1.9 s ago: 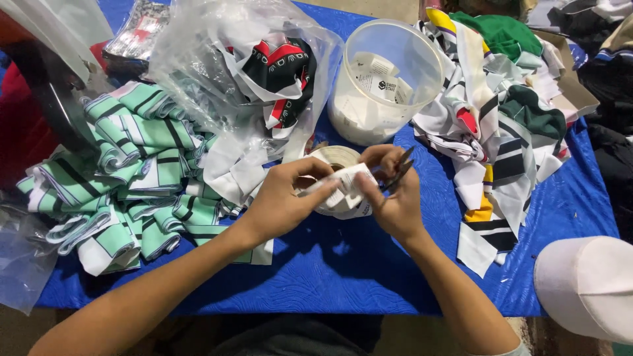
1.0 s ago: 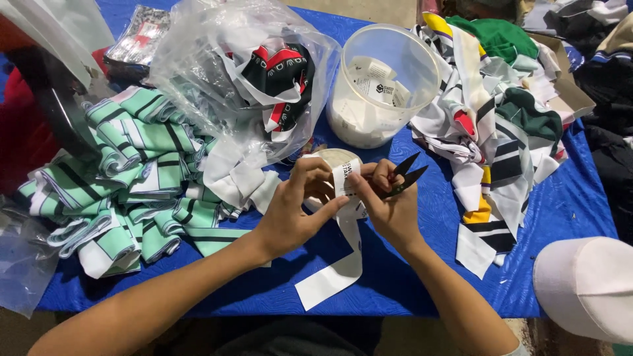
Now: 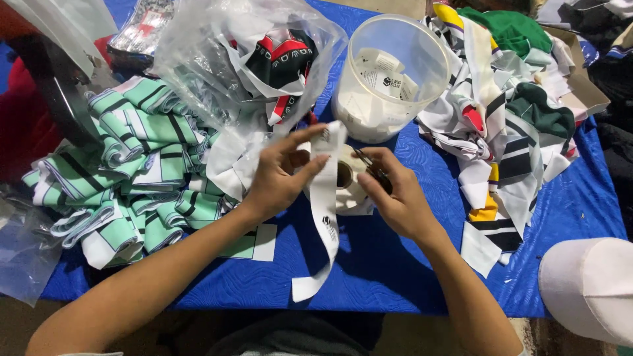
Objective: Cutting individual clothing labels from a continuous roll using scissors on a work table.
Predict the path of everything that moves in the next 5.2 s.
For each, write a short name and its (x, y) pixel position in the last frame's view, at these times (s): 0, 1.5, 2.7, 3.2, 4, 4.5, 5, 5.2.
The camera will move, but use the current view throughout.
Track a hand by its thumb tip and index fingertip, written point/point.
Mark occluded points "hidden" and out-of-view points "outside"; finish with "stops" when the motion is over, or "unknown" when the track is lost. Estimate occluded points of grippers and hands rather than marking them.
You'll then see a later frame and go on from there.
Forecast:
small thread snips: (374, 170) (356, 190) (354, 188) (354, 191) (351, 191) stops
white label strip offcut: (328, 237) (333, 250) stops
left hand: (329, 160)/(328, 127) (335, 197)/(348, 169) (333, 199)/(349, 172) (333, 201)/(348, 174) stops
right hand: (359, 175)/(355, 155) (353, 197)/(340, 177) (354, 196)/(339, 180) (355, 198)/(341, 183) (353, 197)/(341, 186) (351, 197)/(338, 189) stops

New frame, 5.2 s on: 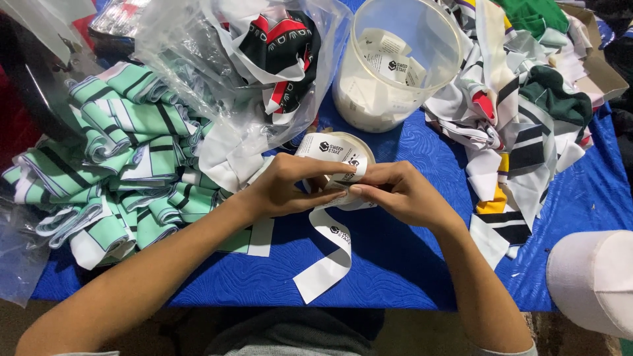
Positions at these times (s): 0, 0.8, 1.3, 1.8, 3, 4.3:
small thread snips: (348, 182) (349, 184) (383, 168) (554, 116) (388, 166) (429, 155)
white label strip offcut: (335, 244) (336, 245) (346, 243) (443, 97) hidden hidden
left hand: (337, 195)/(354, 169) (340, 194)/(357, 166) (337, 169)/(341, 132) (328, 164)/(317, 148) (311, 158)/(332, 145) (338, 183)/(353, 151)
right hand: (350, 190)/(339, 181) (353, 189)/(346, 189) (348, 177)/(351, 175) (511, 97)/(518, 129) (359, 174)/(356, 172) (374, 157)/(382, 134)

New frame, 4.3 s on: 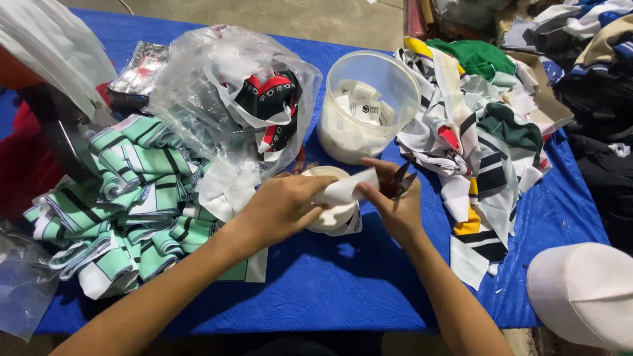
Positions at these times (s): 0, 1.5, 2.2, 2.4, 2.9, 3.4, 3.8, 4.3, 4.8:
white label roll: (329, 201) (352, 188) (328, 170) (315, 170) (317, 180) (319, 178) (309, 185) (323, 197) (310, 202)
small thread snips: (401, 182) (374, 191) (361, 190) (358, 189) (351, 191) (360, 195) (369, 199) (382, 204) (382, 204)
left hand: (323, 209)/(334, 181) (290, 200)/(329, 198) (320, 192)/(318, 171) (307, 183)/(311, 173) (312, 187)/(315, 182) (319, 189)/(317, 189) (286, 187)/(311, 194) (320, 205)/(326, 202) (301, 227)/(296, 211)
right hand: (354, 186)/(359, 166) (351, 188)/(356, 154) (358, 179)/(353, 156) (346, 185)/(350, 172) (349, 188)/(361, 169) (331, 202)/(338, 189) (334, 202)/(342, 201) (334, 199)/(344, 196) (311, 167)/(306, 154)

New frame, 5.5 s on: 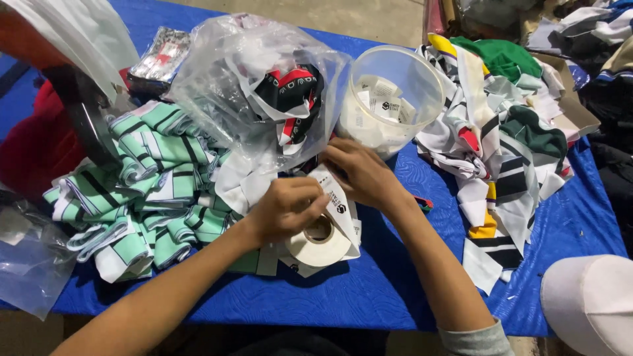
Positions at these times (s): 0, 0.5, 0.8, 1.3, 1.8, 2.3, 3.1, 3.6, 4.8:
large tailor scissors: hidden (327, 131) (327, 131) (327, 131) (328, 122) (339, 111) (327, 110) (323, 121) (323, 124)
clear plastic tub of labels: (390, 102) (390, 102) (390, 102) (416, 102) (431, 99) stops
clear plastic bag of black and red fabric: (260, 90) (260, 90) (258, 86) (259, 81) (252, 77) (260, 83) (239, 71) (237, 74) (233, 74)
left hand: (328, 200)/(315, 214) (317, 169)/(313, 161) (326, 174)/(316, 166) (312, 159)/(287, 124) (316, 163)/(293, 152) (315, 173)/(302, 138) (269, 149)/(262, 137) (284, 154)/(264, 139) (309, 159)/(288, 146)
right hand: (323, 170)/(321, 163) (326, 146)/(332, 150) (332, 157)/(342, 147) (405, 135)/(412, 119) (337, 162)/(352, 157) (350, 156)/(351, 139) (372, 143)/(358, 117) (367, 141)/(365, 123) (359, 147)/(367, 129)

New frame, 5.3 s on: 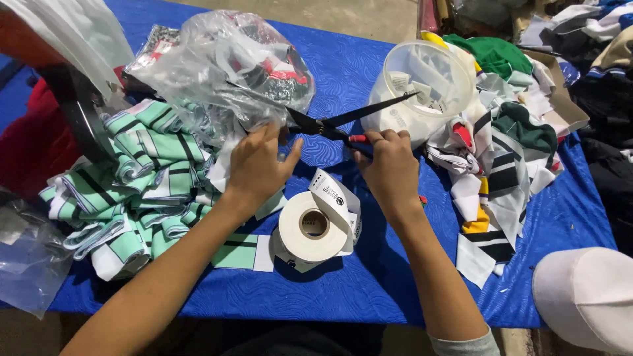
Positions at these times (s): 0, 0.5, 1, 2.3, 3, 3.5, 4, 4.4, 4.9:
white label roll: (314, 226) (314, 226) (315, 226) (433, 134) (407, 163) (412, 154) (406, 136) (385, 140) (371, 126)
large tailor scissors: (319, 127) (319, 125) (319, 125) (365, 109) (345, 120) (343, 129) (341, 128) (342, 128) (280, 126)
left hand: (308, 143)/(282, 137) (308, 150)/(291, 155) (320, 223)/(310, 193) (366, 117)/(368, 104) (366, 126)/(373, 111) (364, 137)/(376, 127) (361, 141)/(377, 126) (365, 138)/(369, 131) (340, 138)/(345, 135)
right hand: (355, 154)/(368, 133) (355, 148)/(377, 144) (332, 207)/(345, 186) (449, 107)/(448, 137) (418, 186)/(430, 156) (453, 164)/(423, 145) (422, 151)/(408, 136) (402, 134)/(385, 121) (366, 169)/(393, 109)

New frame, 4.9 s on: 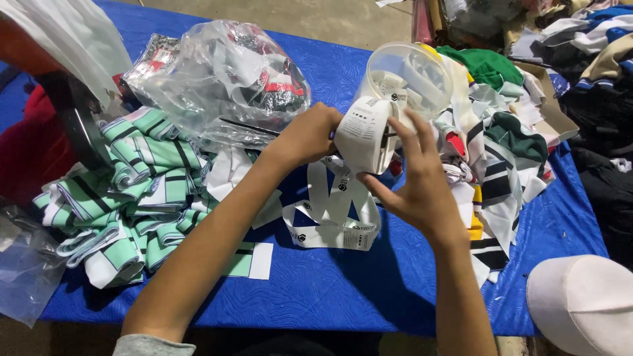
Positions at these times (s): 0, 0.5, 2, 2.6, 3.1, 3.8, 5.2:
white label roll: (367, 135) (366, 133) (346, 114) (337, 113) (338, 109) stops
large tailor scissors: (277, 133) (268, 131) (316, 120) (311, 127) (312, 121) (316, 123) (288, 104)
left hand: (336, 146)/(341, 144) (356, 125)/(366, 129) (354, 114)/(324, 101) (269, 158)/(254, 130) (263, 142)/(247, 125) (271, 148)/(249, 121) (339, 145)/(364, 104)
right hand: (361, 177)/(388, 119) (359, 166)/(400, 124) (371, 147)/(376, 162) (367, 151)/(370, 164) (364, 150)/(365, 160) (362, 157)/(378, 155) (333, 179)/(357, 186)

